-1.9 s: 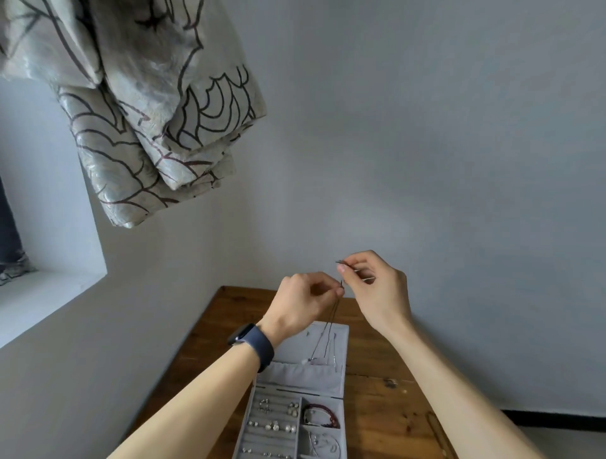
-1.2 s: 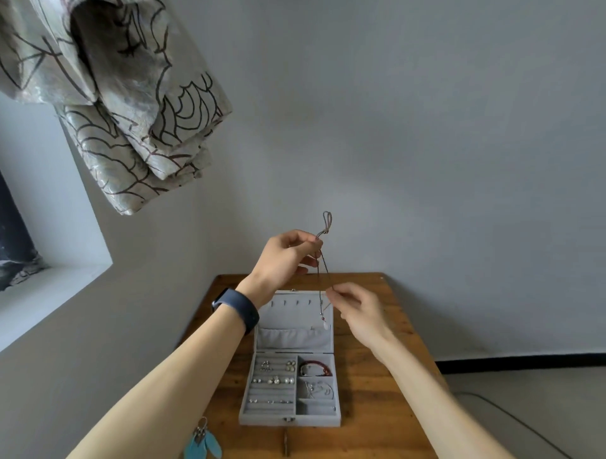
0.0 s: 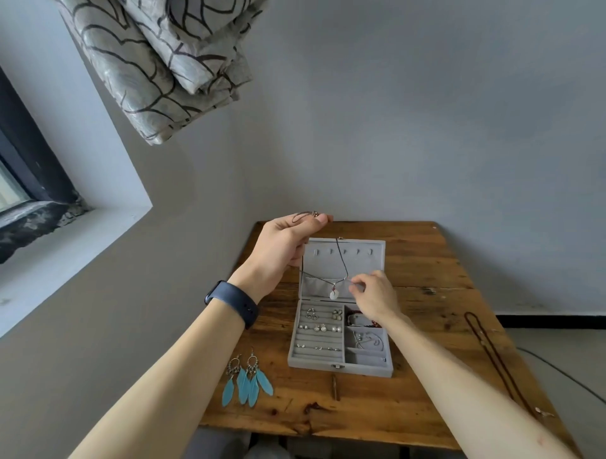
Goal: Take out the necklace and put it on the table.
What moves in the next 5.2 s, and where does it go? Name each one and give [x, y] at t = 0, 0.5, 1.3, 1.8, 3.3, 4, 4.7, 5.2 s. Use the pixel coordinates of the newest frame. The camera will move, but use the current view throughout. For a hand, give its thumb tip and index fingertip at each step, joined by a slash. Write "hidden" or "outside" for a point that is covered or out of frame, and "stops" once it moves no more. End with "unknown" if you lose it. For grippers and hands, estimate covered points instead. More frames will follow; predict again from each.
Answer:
dark cord necklace with white disc pendant: [336, 263] [346, 272] [360, 263] [353, 277] [453, 359] [462, 360] [457, 327] [457, 327]
silver chain necklace with small pendant: [356, 276] [362, 299] [369, 268] stops
left hand: [324, 219]/[328, 227] [334, 222]/[332, 233] [344, 231]/[345, 240] [370, 209]/[377, 215] [451, 292]/[447, 291] [451, 297]/[447, 289] [372, 310]/[376, 290] [330, 259]/[333, 226]
right hand: [353, 285]/[352, 280] [354, 292]/[349, 298] [350, 293]/[345, 287] [347, 305]/[332, 318] [514, 442]/[517, 434] [533, 443]/[532, 436] [409, 319]/[404, 308] [369, 277]/[373, 269]

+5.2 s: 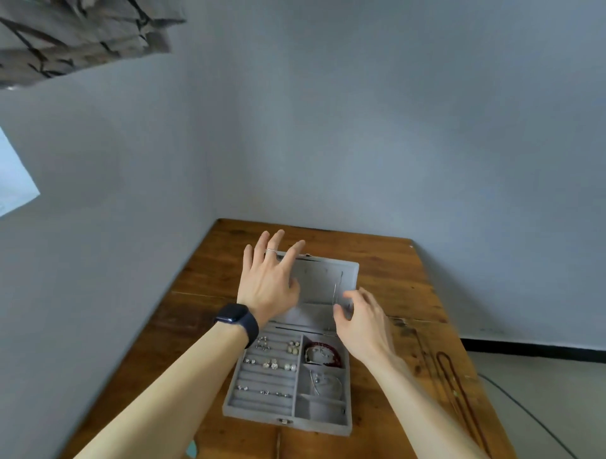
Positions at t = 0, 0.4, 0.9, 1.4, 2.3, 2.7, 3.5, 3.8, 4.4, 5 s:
silver chain necklace with small pendant: [337, 289] [336, 286] [338, 280] [339, 258] [364, 344] [370, 405] [347, 453] outside [457, 437] [449, 433]
left hand: [292, 280]/[299, 240] [274, 286]/[292, 247] [271, 289]/[290, 249] [270, 283]/[290, 245] [320, 296]/[318, 307] [319, 339]/[329, 343] [318, 362]/[327, 362] [342, 358]/[345, 365] [419, 348]/[423, 355] [410, 343]/[414, 344]
right hand: [336, 305]/[342, 294] [335, 297]/[342, 300] [349, 272]/[346, 273] [356, 220]/[354, 224] [371, 342]/[375, 359] [383, 435]/outside outside outside outside outside

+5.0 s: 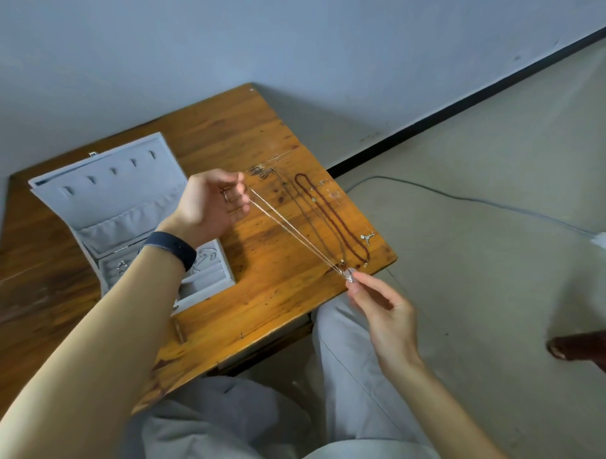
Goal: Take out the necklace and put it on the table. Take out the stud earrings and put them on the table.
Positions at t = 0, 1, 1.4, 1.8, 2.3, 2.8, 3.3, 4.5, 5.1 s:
silver ring drop earring: [121, 269] [121, 269] [121, 269] [121, 269] [121, 269] [121, 269] hidden [148, 361] [157, 348]
silver ring drop earring: [128, 266] [128, 266] [128, 266] [128, 266] [128, 266] [128, 266] hidden [155, 360] [159, 349]
left hand: [240, 182]/[243, 181] [273, 184]/[276, 184] [272, 186]/[277, 186] [257, 208]/[259, 200] [165, 282]/[165, 263] [96, 279]/[98, 268] [91, 267]/[103, 268] [127, 356]/[134, 353] [138, 340]/[140, 338]
right hand: [352, 287]/[354, 272] [330, 289]/[334, 281] [330, 291]/[336, 282] [331, 275]/[325, 263] [219, 268]/[213, 255] [128, 272]/[126, 262] [122, 257]/[116, 255] [153, 357]/[146, 354] [152, 343]/[150, 336]

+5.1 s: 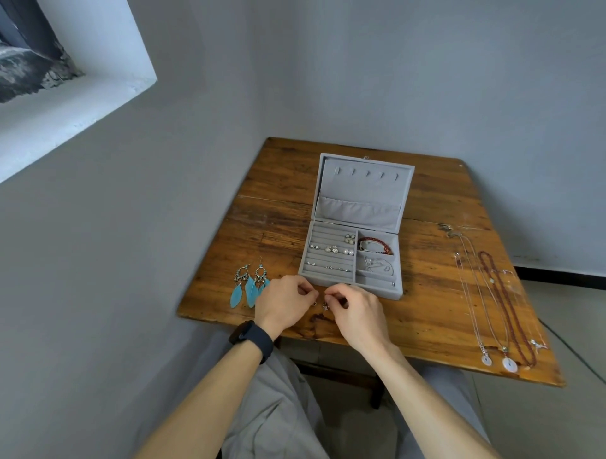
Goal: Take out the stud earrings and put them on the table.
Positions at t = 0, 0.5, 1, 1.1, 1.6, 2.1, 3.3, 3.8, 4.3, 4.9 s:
pearl drop earring: [347, 238] [347, 238] [347, 238] [347, 238] [347, 238] [347, 238] [347, 238] [346, 236] [351, 279] [349, 325]
pearl drop earring: [352, 239] [352, 239] [352, 239] [352, 239] [352, 239] [352, 239] [352, 238] [362, 234] [380, 280] [366, 327]
left hand: [318, 288]/[314, 288] [312, 287]/[312, 286] [314, 295]/[311, 291] [314, 296]/[312, 292] [316, 297]/[313, 291] [312, 266]/[313, 256] [346, 223]/[351, 224] [343, 230]/[345, 229] [352, 261]/[358, 256] [352, 317]/[355, 313]
right hand: [327, 297]/[325, 291] [338, 305]/[337, 295] [328, 305]/[329, 300] [329, 306]/[329, 301] [330, 305]/[330, 299] [353, 278]/[349, 267] [358, 233]/[354, 231] [374, 231]/[370, 227] [388, 277]/[388, 276] [376, 327]/[369, 323]

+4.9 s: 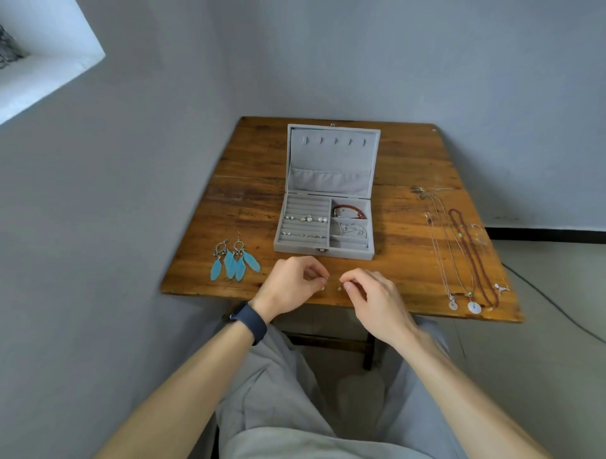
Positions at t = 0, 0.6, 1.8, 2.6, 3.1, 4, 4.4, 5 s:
pearl drop earring: [324, 286] [321, 271] stops
pearl drop earring: [340, 286] [331, 273] [328, 272] stops
round silver stud earring: [288, 217] [288, 217] [288, 217] [288, 217] [293, 219] [302, 224] [346, 271] [347, 272]
round silver stud earring: [292, 218] [292, 218] [292, 218] [292, 218] [304, 219] [330, 223] [359, 272] [352, 273]
left hand: [325, 277]/[328, 273] [322, 259]/[324, 257] [318, 264]/[319, 260] [279, 228]/[281, 221] [284, 210]/[291, 203] [303, 221]/[300, 221] [347, 262]/[347, 259] [345, 267]/[345, 258]
right hand: [348, 284]/[342, 282] [335, 266]/[328, 262] [337, 287]/[335, 276] [324, 234]/[319, 224] [293, 213]/[293, 207] [331, 226]/[330, 224] [360, 274]/[358, 273] [356, 276]/[358, 268]

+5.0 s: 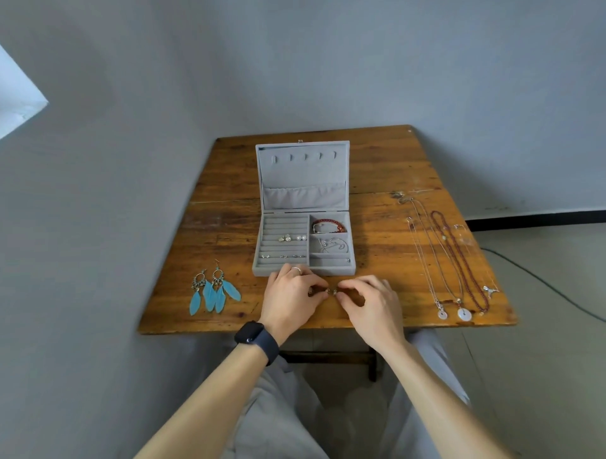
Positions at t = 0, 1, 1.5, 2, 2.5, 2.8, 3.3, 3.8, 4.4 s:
gold-rimmed pearl stud earring: [282, 238] [282, 238] [282, 238] [282, 238] [281, 242] [296, 249] [351, 289] [356, 289] [356, 291]
gold-rimmed pearl stud earring: [288, 238] [288, 238] [288, 238] [288, 238] [287, 237] [328, 246] [361, 290] stops
left hand: [327, 286]/[326, 277] [328, 285]/[326, 278] [289, 257]/[289, 248] [278, 232]/[279, 222] [280, 237]/[278, 234] [294, 243]/[292, 241] [352, 280]/[352, 274] stops
right hand: [340, 294]/[341, 284] [339, 294]/[341, 288] [341, 284]/[338, 274] [292, 233]/[292, 225] [288, 233]/[287, 231] [330, 248]/[329, 242] [364, 291]/[361, 288] [366, 291]/[363, 283] [364, 293]/[363, 284]

